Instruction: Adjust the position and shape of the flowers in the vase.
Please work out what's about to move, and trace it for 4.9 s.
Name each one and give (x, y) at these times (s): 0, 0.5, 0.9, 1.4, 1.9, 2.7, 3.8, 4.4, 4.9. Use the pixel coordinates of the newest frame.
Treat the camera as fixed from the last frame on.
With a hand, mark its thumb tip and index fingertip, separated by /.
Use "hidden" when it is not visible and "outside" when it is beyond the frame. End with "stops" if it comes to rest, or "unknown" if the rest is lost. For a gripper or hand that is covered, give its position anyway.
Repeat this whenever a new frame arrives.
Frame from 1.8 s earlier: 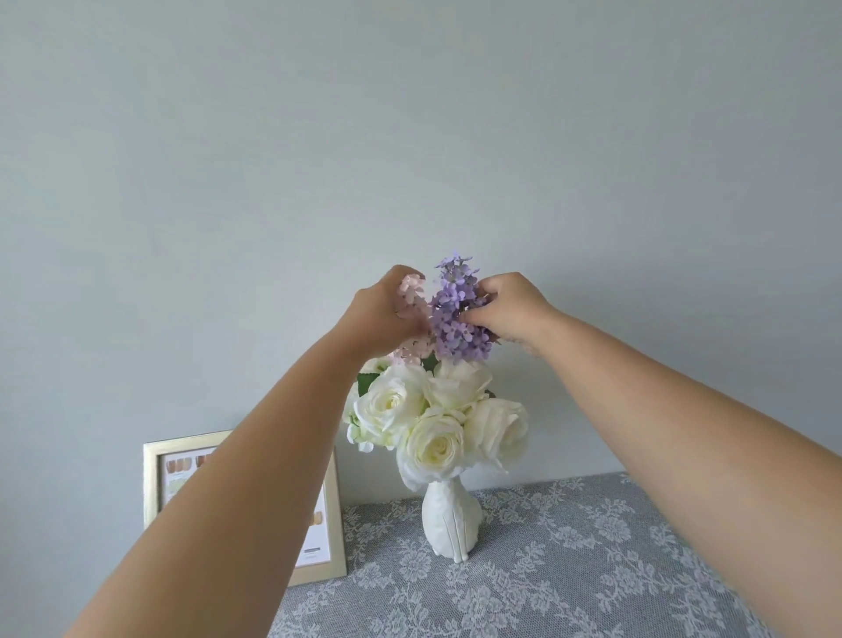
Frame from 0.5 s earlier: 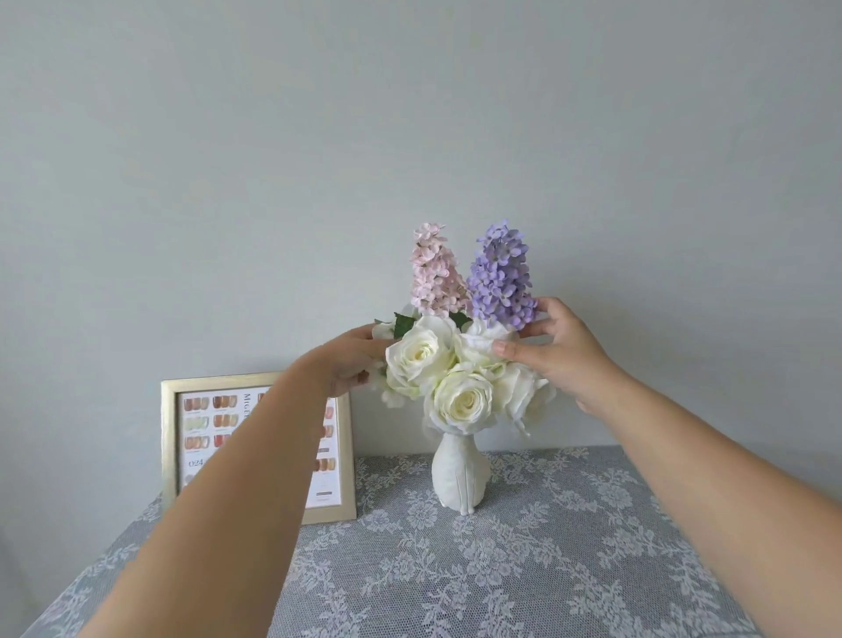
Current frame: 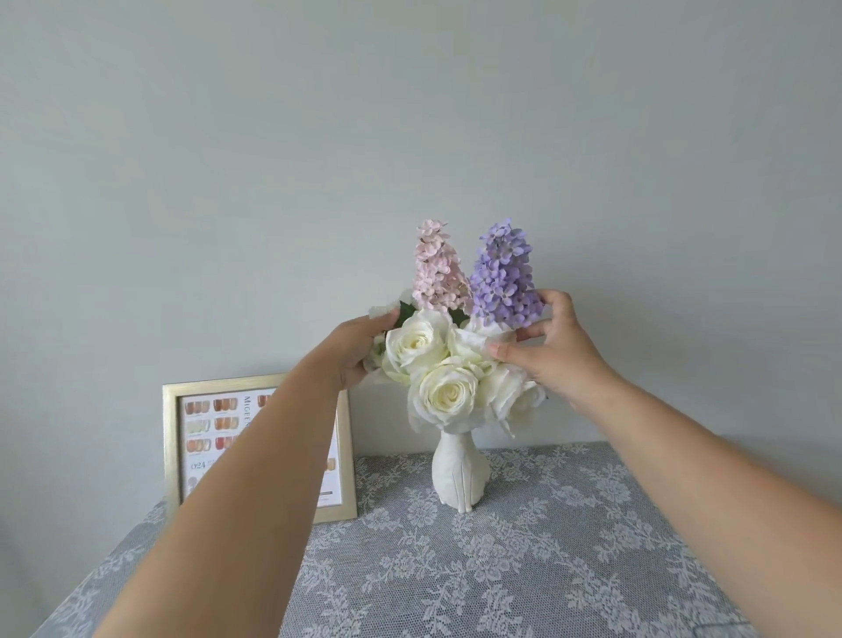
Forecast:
white hydrangea stem: (380, 345) (365, 291) (293, 212) (337, 98) (590, 79) (530, 229) (464, 287) (484, 264) (440, 334)
left hand: (401, 314)/(406, 328) (368, 259)/(371, 280) (275, 188)/(291, 192) (254, 45)/(298, 55) (486, 437)/(449, 378) (421, 399)/(417, 374) (415, 410)/(422, 405) (402, 410)/(405, 410) (406, 396)/(412, 394)
right hand: (485, 346)/(528, 292) (489, 347)/(515, 289) (421, 326)/(427, 287) (405, 191)/(396, 206) (493, 198)/(480, 199) (490, 299)/(480, 317) (466, 348)/(466, 353) (480, 335)/(481, 338) (475, 351)/(477, 348)

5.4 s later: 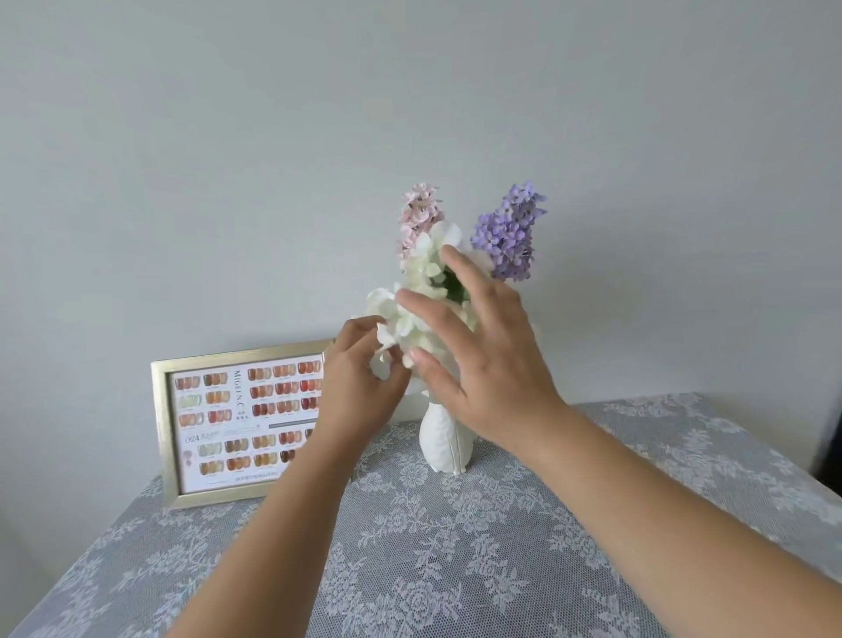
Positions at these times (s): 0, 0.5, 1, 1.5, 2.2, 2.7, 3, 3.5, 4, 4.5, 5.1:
purple lilac stem: (509, 234) (509, 234) (509, 234) (509, 234) (509, 234) (509, 234) (509, 234) (509, 234) (509, 234) (450, 214) (440, 218)
white hydrangea stem: (428, 292) (446, 293) (431, 295) (435, 313) (442, 306) stops
left hand: (400, 358)/(408, 344) (395, 366)/(398, 365) (398, 369)/(399, 371) (393, 339)/(392, 314) (361, 318)/(363, 289) (410, 321)/(394, 291) (380, 329)/(363, 298) (405, 324)/(385, 277) (403, 293)/(396, 250) (390, 261)/(391, 248) (390, 265)/(364, 249)
right hand: (420, 340)/(411, 290) (460, 323)/(452, 330) (447, 315)/(435, 318) (442, 298)/(431, 288) (483, 256)/(467, 245) (494, 303)/(479, 283) (520, 320)/(517, 292) (509, 291)/(501, 262) (509, 259)/(504, 228) (465, 216)/(458, 208) (453, 231)/(452, 203)

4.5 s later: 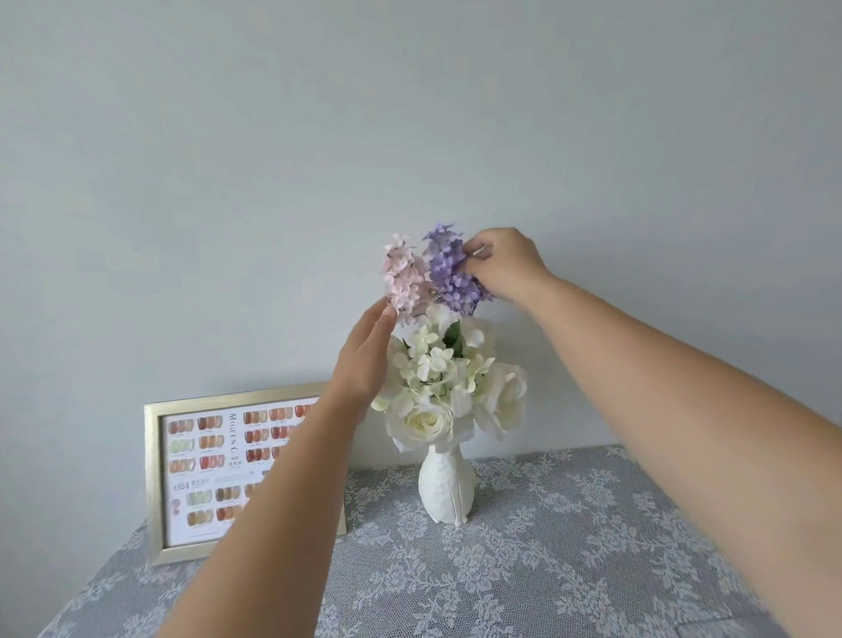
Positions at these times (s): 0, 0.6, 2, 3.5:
purple lilac stem: (453, 270) (446, 273) (480, 270) (483, 270)
left hand: (391, 308)/(393, 294) (391, 311)/(366, 294) (411, 332)/(407, 338) (416, 318)/(383, 300)
right hand: (465, 263)/(458, 255) (453, 277)/(453, 251) (455, 310)/(472, 311) (461, 303)/(488, 280)

